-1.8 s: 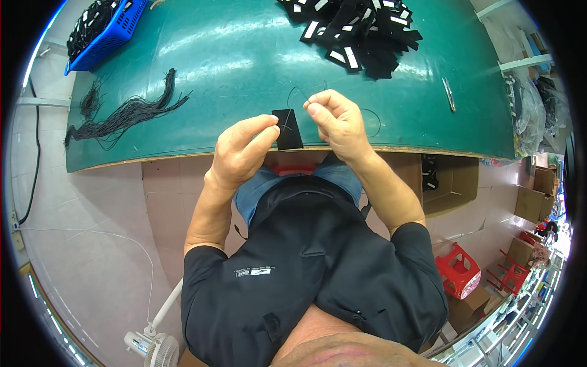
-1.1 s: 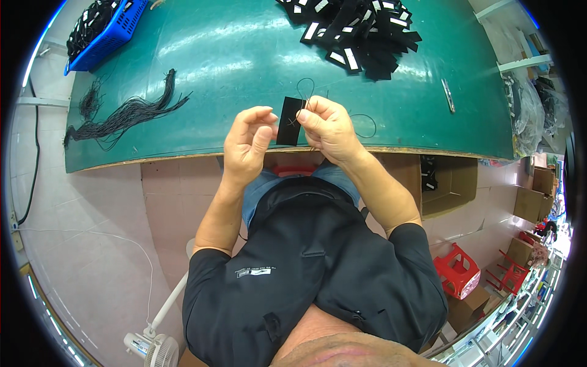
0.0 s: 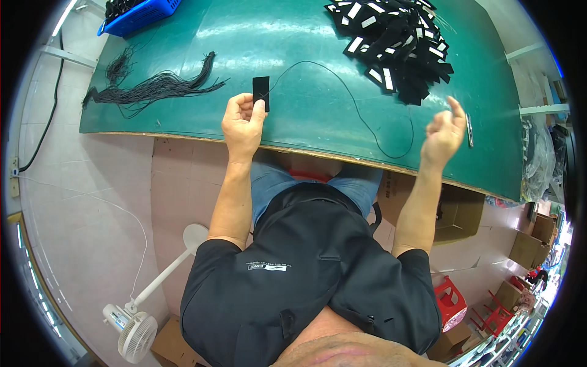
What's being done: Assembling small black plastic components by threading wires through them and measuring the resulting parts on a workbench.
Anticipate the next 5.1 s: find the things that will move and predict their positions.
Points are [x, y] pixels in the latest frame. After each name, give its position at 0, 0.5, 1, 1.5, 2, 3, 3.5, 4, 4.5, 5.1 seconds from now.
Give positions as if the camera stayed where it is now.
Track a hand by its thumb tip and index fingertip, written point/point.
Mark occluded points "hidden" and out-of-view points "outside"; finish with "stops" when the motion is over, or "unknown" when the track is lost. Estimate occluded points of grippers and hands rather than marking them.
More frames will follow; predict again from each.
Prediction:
black rectangular patch with white label: [261, 94] [295, 98] [297, 101] [303, 104] [304, 103] [332, 137] [334, 153] [278, 123] [249, 104] [262, 110]
silver sewing needle: hidden [316, 92] [307, 106] [310, 107] [305, 102] [331, 129] [339, 128] hidden hidden hidden
single black thread: [356, 106] [358, 106] [357, 107] [357, 107] [357, 105] [325, 75] [331, 82] [351, 112] [372, 127] [363, 134]
left hand: [263, 103]/[254, 96] [294, 111]/[284, 102] [297, 113]/[287, 104] [300, 114]/[295, 110] [301, 114]/[296, 110] [318, 137]/[319, 132] [317, 147]/[319, 141] [274, 129]/[271, 121] [245, 110]/[242, 102] unknown
right hand: [451, 111]/[451, 98] [324, 106]/[322, 102] [318, 114]/[319, 112] [320, 114]/[322, 114] [316, 115]/[324, 113] [323, 115]/[332, 124] [332, 110]/[340, 122] [459, 79]/[448, 86] [510, 159]/[505, 161] [438, 115]/[436, 117]

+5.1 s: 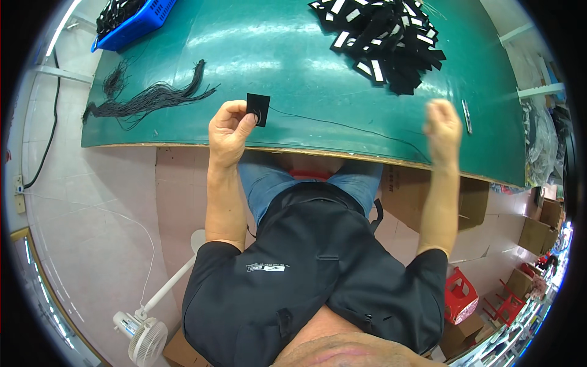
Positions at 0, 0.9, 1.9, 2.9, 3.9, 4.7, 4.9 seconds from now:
black rectangular patch with white label: [253, 112] [273, 120] [288, 117] [295, 128] [287, 124] [288, 122] [280, 113]
single black thread: [358, 129] [390, 117] [387, 115] [388, 115] [382, 109] stops
right hand: [433, 104]/[431, 106] [309, 95]/[308, 97] [324, 99]/[321, 91] [309, 122]/[308, 120] [308, 116]/[302, 113] [301, 112]/[300, 108] [301, 112]/[299, 108]

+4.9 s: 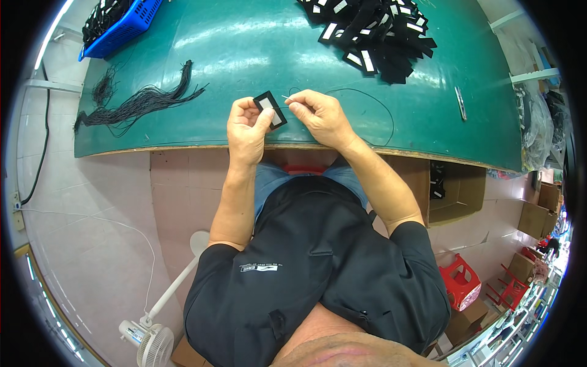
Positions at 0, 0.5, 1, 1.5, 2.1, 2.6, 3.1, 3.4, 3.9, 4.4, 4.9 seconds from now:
black rectangular patch with white label: [271, 109] [273, 105] [276, 111] [269, 106] [262, 97] [229, 75] [248, 86] [253, 87] [257, 88] [264, 96] [282, 99]
silver sewing needle: [286, 97] [287, 97] [288, 96] [294, 92] [304, 87] [284, 87] [264, 87] [268, 89] [270, 90] hidden hidden
single black thread: [376, 99] [376, 99] [377, 99] [377, 100] [376, 110] [288, 109] [371, 114] stops
left hand: [269, 109]/[259, 96] [273, 105]/[256, 94] [273, 110]/[265, 104] [264, 104]/[254, 103] [260, 101]/[248, 98] [225, 80]/[213, 77] [242, 89]/[229, 85] [248, 91]/[236, 87] [252, 89]/[242, 87] [273, 95]/[261, 91] [283, 100]/[274, 97]
right hand: [291, 106]/[289, 103] [293, 105]/[292, 104] [295, 103]/[294, 98] [306, 96]/[305, 87] [316, 91]/[313, 86] [294, 87]/[291, 81] [283, 90]/[288, 87] [285, 93]/[290, 90] [285, 95]/[288, 91] [281, 97]/[278, 85] [298, 79]/[297, 76]

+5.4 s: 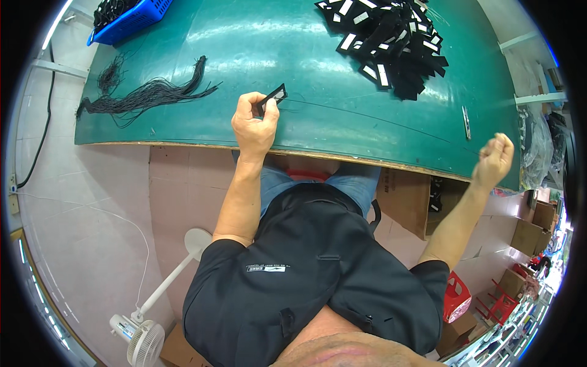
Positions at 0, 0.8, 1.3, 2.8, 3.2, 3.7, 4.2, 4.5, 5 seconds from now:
black rectangular patch with white label: [271, 98] [288, 97] hidden [296, 103] [307, 108] [315, 115] [320, 116] stops
silver sewing needle: hidden [378, 95] [378, 95] [378, 95] [373, 92] [369, 96] [330, 123] stops
single black thread: [381, 119] [385, 135] [409, 111] [390, 151] [354, 137] [321, 149] [326, 152] stops
left hand: [272, 101]/[265, 99] [286, 100]/[280, 98] unknown
right hand: [500, 136]/[496, 133] [300, 111]/[299, 105] [350, 136]/[344, 131] [299, 134]/[298, 126] [384, 99]/[389, 97] [381, 99]/[386, 99] [353, 122]/[348, 118] [349, 126]/[345, 124] [347, 125]/[346, 124]

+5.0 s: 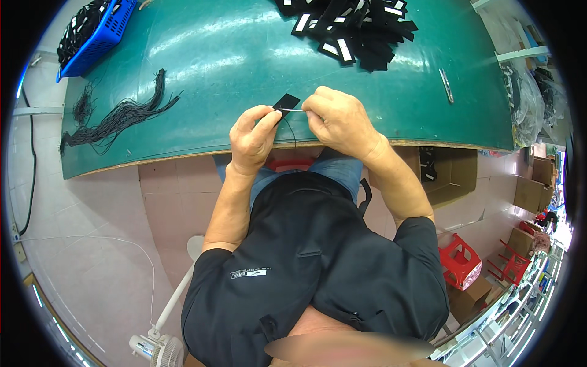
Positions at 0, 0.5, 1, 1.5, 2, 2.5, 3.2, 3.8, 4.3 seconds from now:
black rectangular patch with white label: [284, 106] [283, 106] [281, 103] [278, 101] [272, 104] [272, 105] [272, 108] [275, 114] [276, 117]
silver sewing needle: [293, 110] [287, 108] [283, 107] [277, 104] [284, 104] [281, 98] [284, 112] stops
single black thread: [295, 143] [294, 142] [290, 142] [286, 142] [281, 143] stops
left hand: [277, 118]/[279, 113] [277, 118]/[278, 112] [276, 117]/[275, 111] [275, 116]/[273, 109] [269, 111]/[263, 105] [269, 112]/[265, 103] [265, 113]/[264, 103] [271, 119]/[269, 110] [273, 120]/[272, 111]
right hand: [313, 110]/[310, 108] [301, 111]/[302, 110] [295, 106]/[296, 105] [291, 105]/[292, 104] [298, 105]/[300, 103] [295, 98]/[291, 92] [302, 104]/[302, 99] [299, 103]/[300, 99] [291, 101]/[291, 94]

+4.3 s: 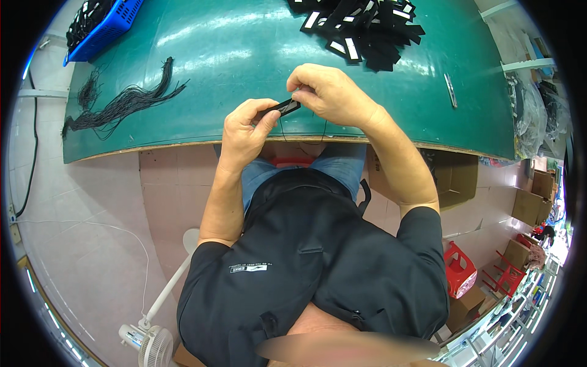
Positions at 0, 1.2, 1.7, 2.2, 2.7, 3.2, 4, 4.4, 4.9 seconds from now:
black rectangular patch with white label: [281, 109] [237, 77] [241, 73] [185, 72] [171, 77] [171, 84] [288, 98] [288, 106] [281, 106]
silver sewing needle: [291, 101] hidden [242, 90] [437, 107] [482, 123] [471, 120] [466, 117] stops
single black thread: [284, 139] [248, 130] [251, 129] [287, 63] [332, 70] [332, 86] [375, 90] stops
left hand: [278, 113]/[277, 104] [224, 90]/[221, 76] [225, 88]/[222, 74] [178, 85]/[176, 77] [166, 86]/[164, 83] [165, 94]/[164, 91] [286, 105]/[281, 92] [287, 112]/[284, 101] [279, 113]/[278, 103]
right hand: [296, 94]/[297, 88] [261, 87]/[255, 76] [257, 92]/[258, 93] [381, 94]/[380, 98] [481, 132]/[479, 135] [472, 128]/[473, 132] [297, 106]/[297, 102] [305, 100]/[310, 94] [295, 93]/[296, 91]

